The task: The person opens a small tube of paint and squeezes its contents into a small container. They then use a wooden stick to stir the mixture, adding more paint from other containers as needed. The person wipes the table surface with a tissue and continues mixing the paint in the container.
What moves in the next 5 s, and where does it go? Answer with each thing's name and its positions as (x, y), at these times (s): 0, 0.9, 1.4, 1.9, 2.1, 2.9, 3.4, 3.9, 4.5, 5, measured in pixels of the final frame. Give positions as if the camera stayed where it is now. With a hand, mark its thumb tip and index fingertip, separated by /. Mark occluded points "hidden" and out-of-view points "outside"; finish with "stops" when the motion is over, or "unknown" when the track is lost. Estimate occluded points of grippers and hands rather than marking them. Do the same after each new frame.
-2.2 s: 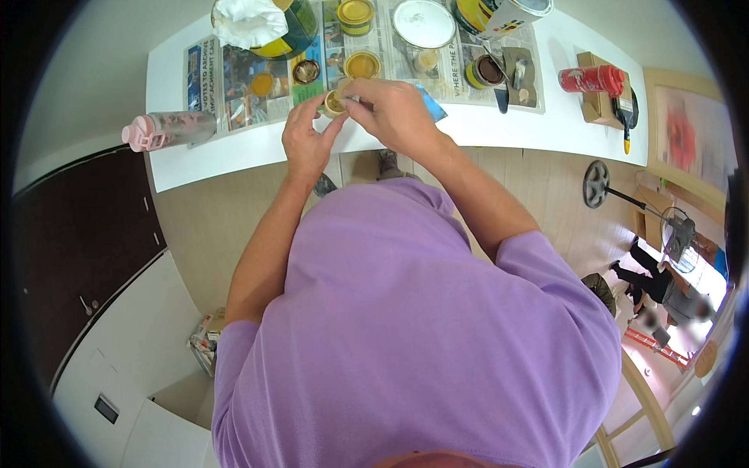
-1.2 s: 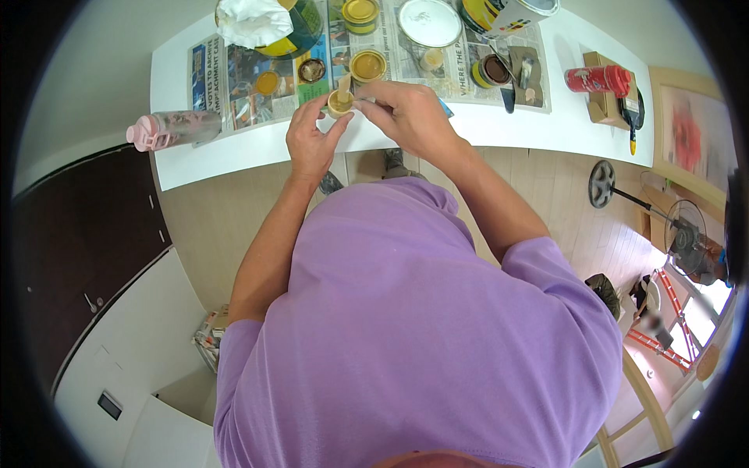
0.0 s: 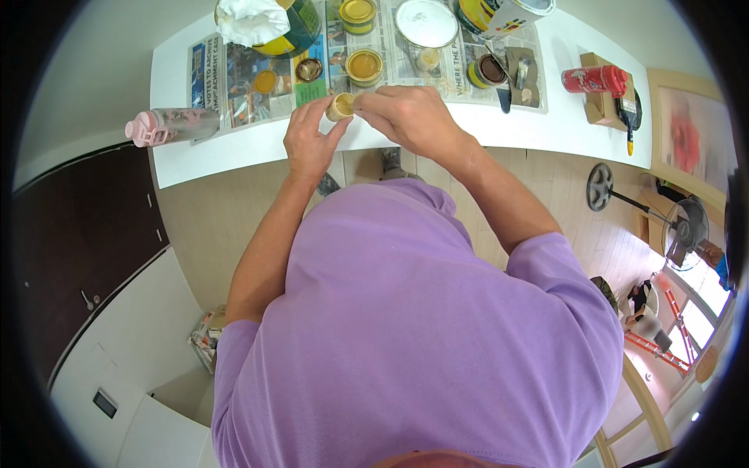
small clear cup of ochre paint: (341, 106) (339, 96) (322, 104) (277, 137) (262, 138) (243, 128) (240, 146) (249, 128) (256, 113) (262, 108)
flat wooden stirring stick: hidden hidden hidden hidden hidden hidden hidden (245, 116) (246, 102) (251, 102)
thin small paintbrush: (353, 104) (469, 99) (458, 86) (380, 92) (361, 95) (312, 101) (274, 103) hidden hidden hidden
left hand: (347, 118)/(333, 97) (350, 110)/(331, 91) (339, 115)/(317, 102) (297, 142)/(277, 133) (279, 144)/(262, 136) (255, 136)/(241, 126) (254, 151)/(240, 144) (257, 136)/(240, 122) (264, 124)/(247, 106) (270, 120)/(253, 103)
right hand: (367, 114)/(367, 107) (472, 87)/(467, 88) (465, 89)/(454, 86) (390, 88)/(382, 88) (368, 98)/(364, 97) (313, 99)/(312, 98) (277, 98)/(279, 97) (248, 117)/(259, 110) (251, 117)/(254, 112) (255, 107)/(261, 102)

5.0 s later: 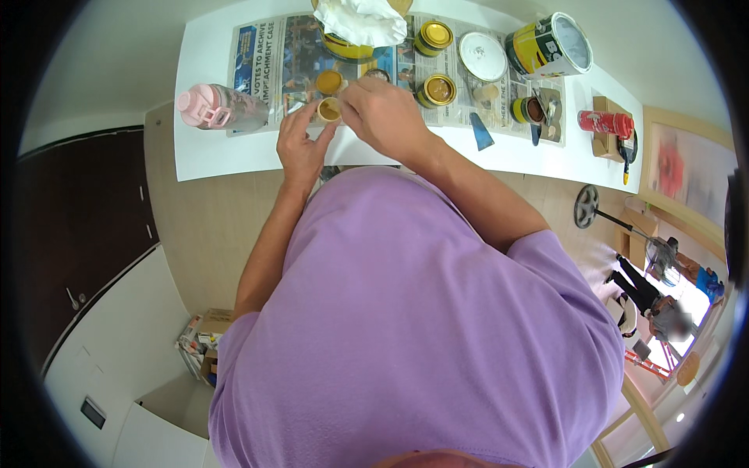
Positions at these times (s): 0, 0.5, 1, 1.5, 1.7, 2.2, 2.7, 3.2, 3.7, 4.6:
small clear cup of ochre paint: (329, 110) (336, 107) (342, 108) (343, 108) (344, 108) (345, 108) (347, 109) stops
flat wooden stirring stick: (337, 103) (347, 96) (354, 96) (354, 101) hidden hidden hidden hidden hidden (362, 93)
left hand: (334, 124)/(319, 103) (341, 121)/(327, 99) (346, 121)/(333, 98) (347, 121)/(335, 98) (348, 121)/(336, 97) (350, 122)/(338, 98) (352, 123)/(339, 99) (353, 123)/(342, 99) (352, 123)/(340, 100) (353, 118)/(341, 93)
right hand: (342, 109)/(347, 105) (352, 106)/(358, 105) (360, 104)/(364, 102) (360, 107)/(364, 104) (362, 108)/(365, 103) (365, 108)/(369, 105) (368, 104)/(370, 102) (372, 105)/(374, 104) (371, 106)/(373, 103) (372, 101)/(375, 94)

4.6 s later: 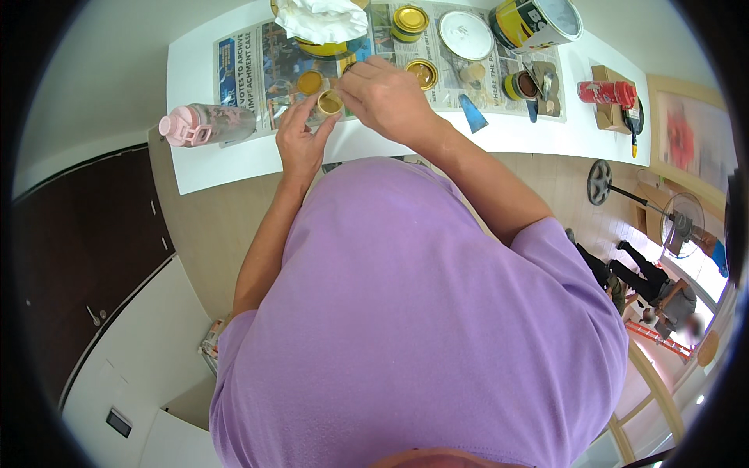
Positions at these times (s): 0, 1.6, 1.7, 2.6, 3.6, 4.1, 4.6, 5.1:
small clear cup of ochre paint: (330, 103) (338, 108) (339, 108) (324, 120) (323, 113) (324, 111) (324, 109) (299, 119)
flat wooden stirring stick: (335, 91) (349, 94) (349, 96) (329, 116) (336, 103) (331, 110) (333, 104) (308, 116)
left hand: (336, 116)/(320, 93) (339, 122)/(326, 98) (339, 123)/(326, 99) (334, 130)/(318, 109) (333, 123)/(316, 100) (330, 122)/(316, 98) (333, 119)/(315, 95) (315, 128)/(295, 113)
right hand: (345, 97)/(348, 90) (353, 104)/(358, 101) (355, 103)/(360, 101) (343, 111)/(344, 105) (351, 101)/(355, 95) (341, 115)/(343, 107) (344, 102)/(344, 89) (396, 132)/(394, 121)

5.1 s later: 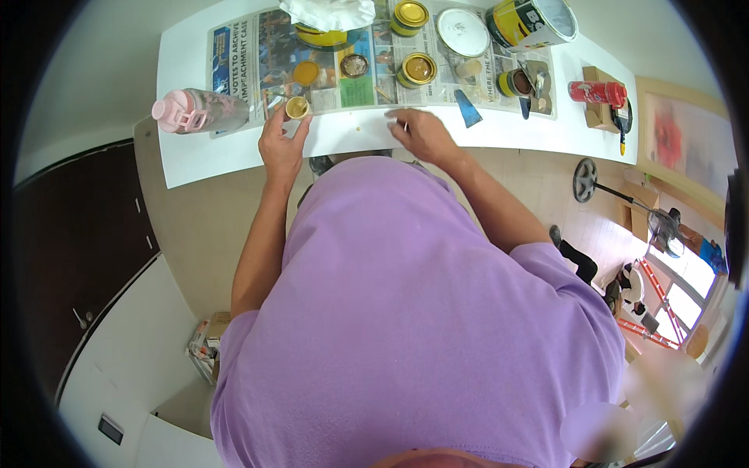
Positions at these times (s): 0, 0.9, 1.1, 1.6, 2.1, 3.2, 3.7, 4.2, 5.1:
small clear cup of ochre paint: (296, 109) (323, 92) stops
flat wooden stirring stick: (304, 106) hidden hidden (333, 86) stops
crumpled white tissue: (328, 12) (311, 13) (333, 42) (386, 122) (347, 118) (381, 128) (413, 117) (394, 113) (319, 124)
left hand: (309, 119)/(289, 104) (331, 104)/(317, 89) (325, 113)/(316, 96) (324, 115)/(324, 109) (323, 108)/(322, 103) stops
right hand: (391, 124)/(390, 114) outside outside (388, 149)/(391, 117) (347, 137)/(354, 111) (393, 140)/(394, 119) (399, 136)/(409, 116) (387, 132)/(392, 112) (331, 143)/(331, 123)

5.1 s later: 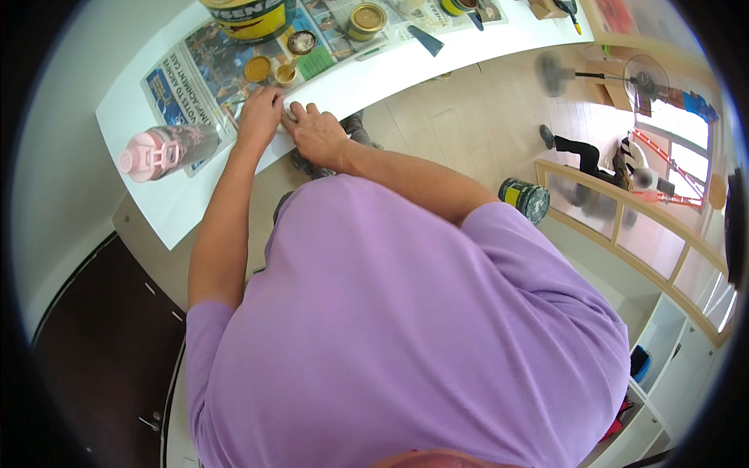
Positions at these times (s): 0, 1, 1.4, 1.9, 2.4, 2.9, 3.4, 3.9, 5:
crumpled white tissue: (289, 115) (387, 68) (366, 85) (342, 90) (233, 170) (250, 157) (193, 204) (285, 179) outside
left hand: (282, 95)/(280, 93) (276, 93)/(273, 90) (274, 102)/(271, 96) (248, 147)/(243, 134) (230, 198)/(222, 186) (219, 220)/(211, 210) (234, 264)/(227, 258) (234, 263)/(224, 256) (284, 139)/(258, 124)
right hand: (310, 126)/(302, 107) (392, 88)/(385, 67) (383, 97)/(377, 76) (353, 105)/(342, 84) (254, 181)/(245, 171) (271, 158)/(255, 147) (214, 217)/(204, 207) (265, 183)/(266, 179) (299, 35)/(311, 14)

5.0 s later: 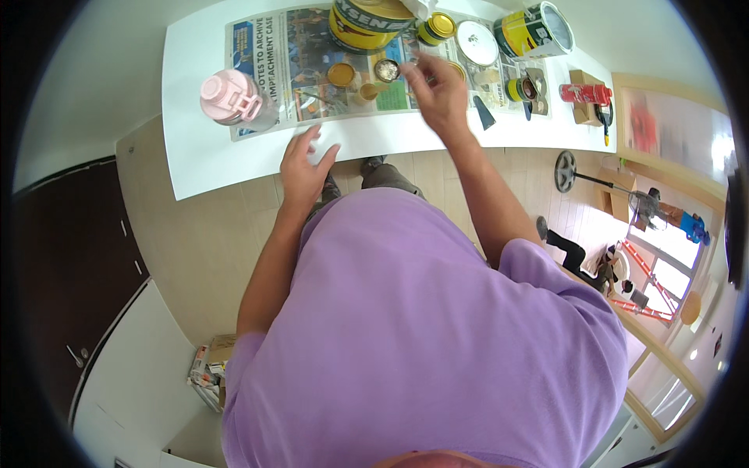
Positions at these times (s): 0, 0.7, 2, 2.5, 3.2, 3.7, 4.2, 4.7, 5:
small clear cup of ochre paint: (369, 92) (368, 93) (339, 101) (346, 104) (389, 102) (387, 99) (394, 102) (396, 106) (398, 107)
flat wooden stirring stick: hidden (373, 90) (329, 94) (340, 96) (396, 99) (392, 106) (398, 101) (403, 108) (405, 111)
left hand: (334, 148)/(317, 124) (366, 106)/(356, 85) (344, 113)/(329, 100) (351, 115)/(334, 98) (380, 116)/(374, 89) (374, 116)/(371, 86) (383, 117)/(377, 90) stops
right hand: (400, 66)/(414, 53) (381, 90)/(382, 86) (398, 123)/(387, 100) (427, 149)/(427, 146) (404, 105)/(411, 100) (396, 111)/(399, 103) (404, 105)/(406, 100) (408, 111)/(410, 108) (410, 113)/(412, 109)

